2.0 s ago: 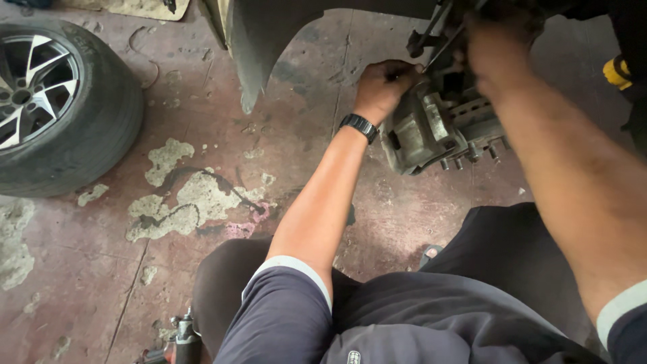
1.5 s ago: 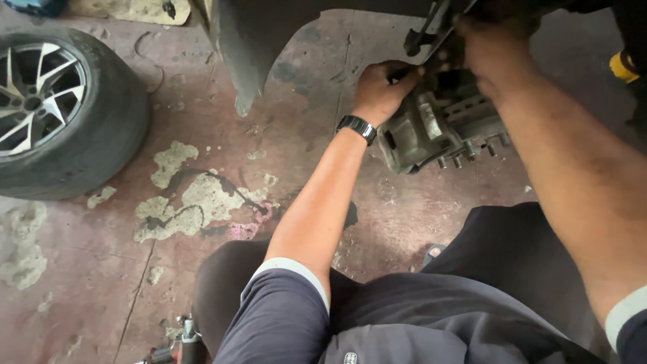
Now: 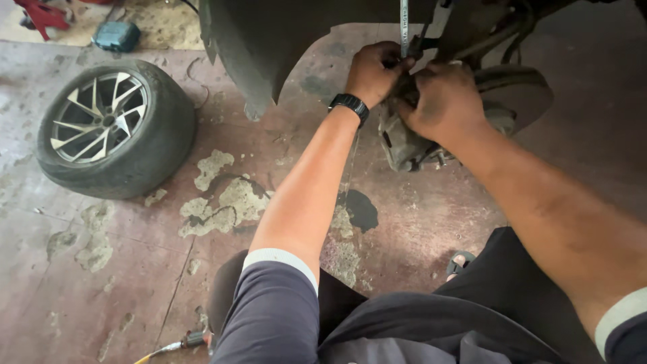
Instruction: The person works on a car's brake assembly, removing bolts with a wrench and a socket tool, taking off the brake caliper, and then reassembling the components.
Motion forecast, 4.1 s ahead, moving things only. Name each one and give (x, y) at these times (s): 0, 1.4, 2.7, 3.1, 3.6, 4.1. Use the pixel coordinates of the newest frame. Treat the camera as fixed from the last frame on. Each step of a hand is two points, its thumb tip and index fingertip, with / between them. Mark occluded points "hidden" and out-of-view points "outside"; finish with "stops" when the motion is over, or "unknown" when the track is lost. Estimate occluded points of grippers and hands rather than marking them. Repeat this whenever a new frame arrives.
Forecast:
silver combination wrench: (404, 25) (423, 25) (369, 47) (433, 24) (437, 23) (402, 31)
left hand: (411, 61)/(404, 55) (418, 67)/(413, 64) (399, 73)/(400, 74) (414, 62)/(410, 56) (414, 57)/(416, 52) (409, 68)/(406, 57)
right hand: (398, 104)/(418, 86) (399, 96)/(413, 92) (402, 92)/(407, 97) (396, 92)/(410, 86) (399, 96)/(410, 93) (401, 97)/(409, 96)

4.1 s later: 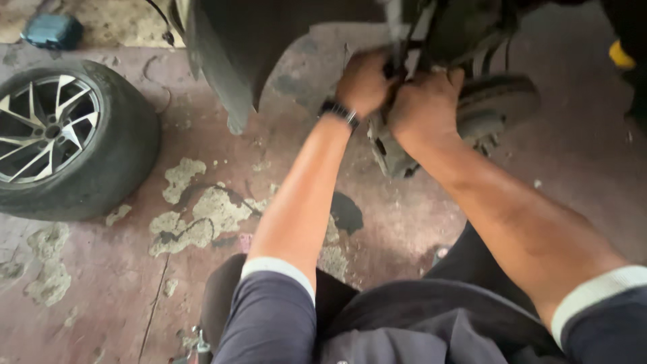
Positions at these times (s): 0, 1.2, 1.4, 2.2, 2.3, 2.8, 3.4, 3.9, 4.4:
silver combination wrench: (395, 35) (394, 36) (401, 36) (369, 55) (358, 69) (414, 41) (415, 48) hidden hidden
left hand: (404, 72)/(400, 61) (397, 68)/(391, 60) (398, 79)/(398, 71) (401, 88)/(395, 78) (389, 86)/(384, 82) (401, 79)/(398, 68) (414, 80)/(414, 61) (382, 87)/(376, 67) (332, 70)/(330, 68)
right hand: (398, 102)/(404, 101) (396, 108)/(405, 98) (395, 96)/(416, 98) (397, 105)/(404, 105) (391, 107)/(409, 106) (393, 115)/(409, 100) (557, 239)/(567, 232) (506, 281)/(513, 278) (510, 305)/(519, 306)

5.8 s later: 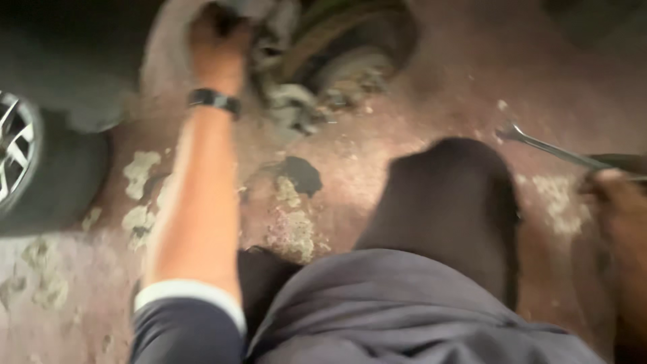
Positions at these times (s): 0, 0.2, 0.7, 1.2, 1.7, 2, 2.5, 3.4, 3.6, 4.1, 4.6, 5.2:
silver combination wrench: hidden (222, 7) outside outside outside outside outside (174, 5) (175, 0) outside outside (174, 5)
silver combination wrench: (576, 159) (554, 139) outside (138, 3) outside (158, 7) outside outside outside outside outside outside
left hand: (246, 28)/(232, 24) (253, 29)/(242, 24) (212, 17)/(211, 8) (210, 14)/outside (206, 9)/(210, 2) (207, 14)/(213, 2) outside (215, 8)/outside (213, 3)/outside outside (209, 3)/outside (222, 11)/(225, 7)
right hand: (591, 178)/(589, 179) (605, 116)/(592, 148) outside (140, 5)/outside outside (173, 22)/(183, 7) outside outside outside outside outside outside

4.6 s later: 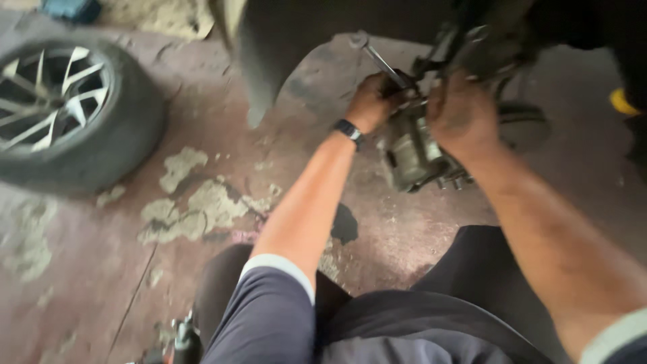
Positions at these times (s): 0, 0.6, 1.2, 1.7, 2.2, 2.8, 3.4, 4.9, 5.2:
silver combination wrench: (383, 64) (374, 80) (391, 59) (407, 69) hidden hidden (414, 83) hidden hidden
silver combination wrench: (458, 61) (446, 68) stops
left hand: (412, 92)/(410, 83) (406, 98)/(406, 96) (416, 92)/(411, 88) (403, 92)/(406, 95) (419, 93)/(407, 104) (412, 93)/(405, 104) (414, 98)/(408, 106) stops

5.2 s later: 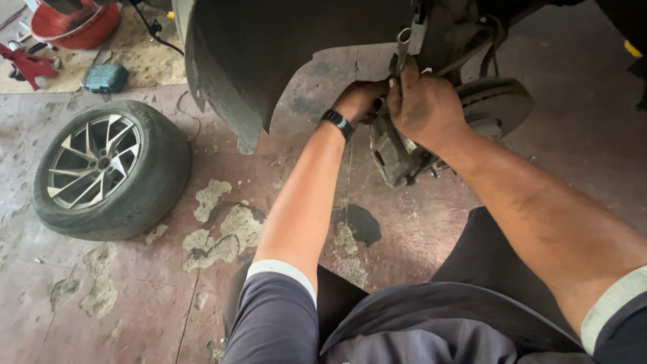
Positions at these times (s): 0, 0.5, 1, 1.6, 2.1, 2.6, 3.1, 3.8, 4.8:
silver combination wrench: hidden (386, 80) hidden hidden (385, 81) (385, 75) (342, 85) (347, 83) hidden
silver combination wrench: (400, 60) (399, 60) (398, 64) (400, 62) (401, 63) (399, 66) (418, 37) (458, 175) (634, 108)
left hand: (387, 85)/(385, 101) (385, 86)/(382, 99) (386, 88)/(383, 100) (382, 90)/(382, 100) (384, 90)/(381, 99) (388, 89)/(380, 103) (347, 94)/(349, 100) (348, 87)/(360, 90) (389, 126)/(381, 135)
right hand: (394, 85)/(409, 69) (392, 86)/(408, 71) (393, 86)/(408, 73) (395, 85)/(409, 71) (396, 86)/(409, 67) (396, 92)/(406, 74) (402, 65)/(415, 64) (460, 162)/(439, 171) (622, 143)/(628, 155)

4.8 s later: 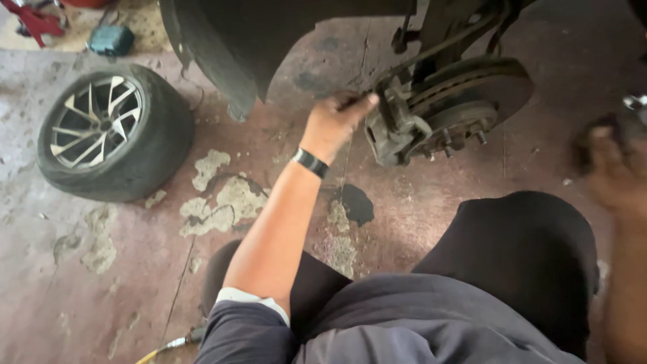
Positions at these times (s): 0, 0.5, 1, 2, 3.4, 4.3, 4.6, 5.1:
grey metal brake caliper: (392, 125) (392, 125) (352, 134) (318, 139) (315, 134) (305, 135) (301, 135) (281, 118)
left hand: (379, 105)/(372, 115) (316, 95)/(342, 100) (379, 164)/(353, 96) (388, 156)/(351, 100) (384, 154)/(345, 112) (380, 149)/(339, 114) (379, 149)/(338, 115) (356, 140)/(319, 100)

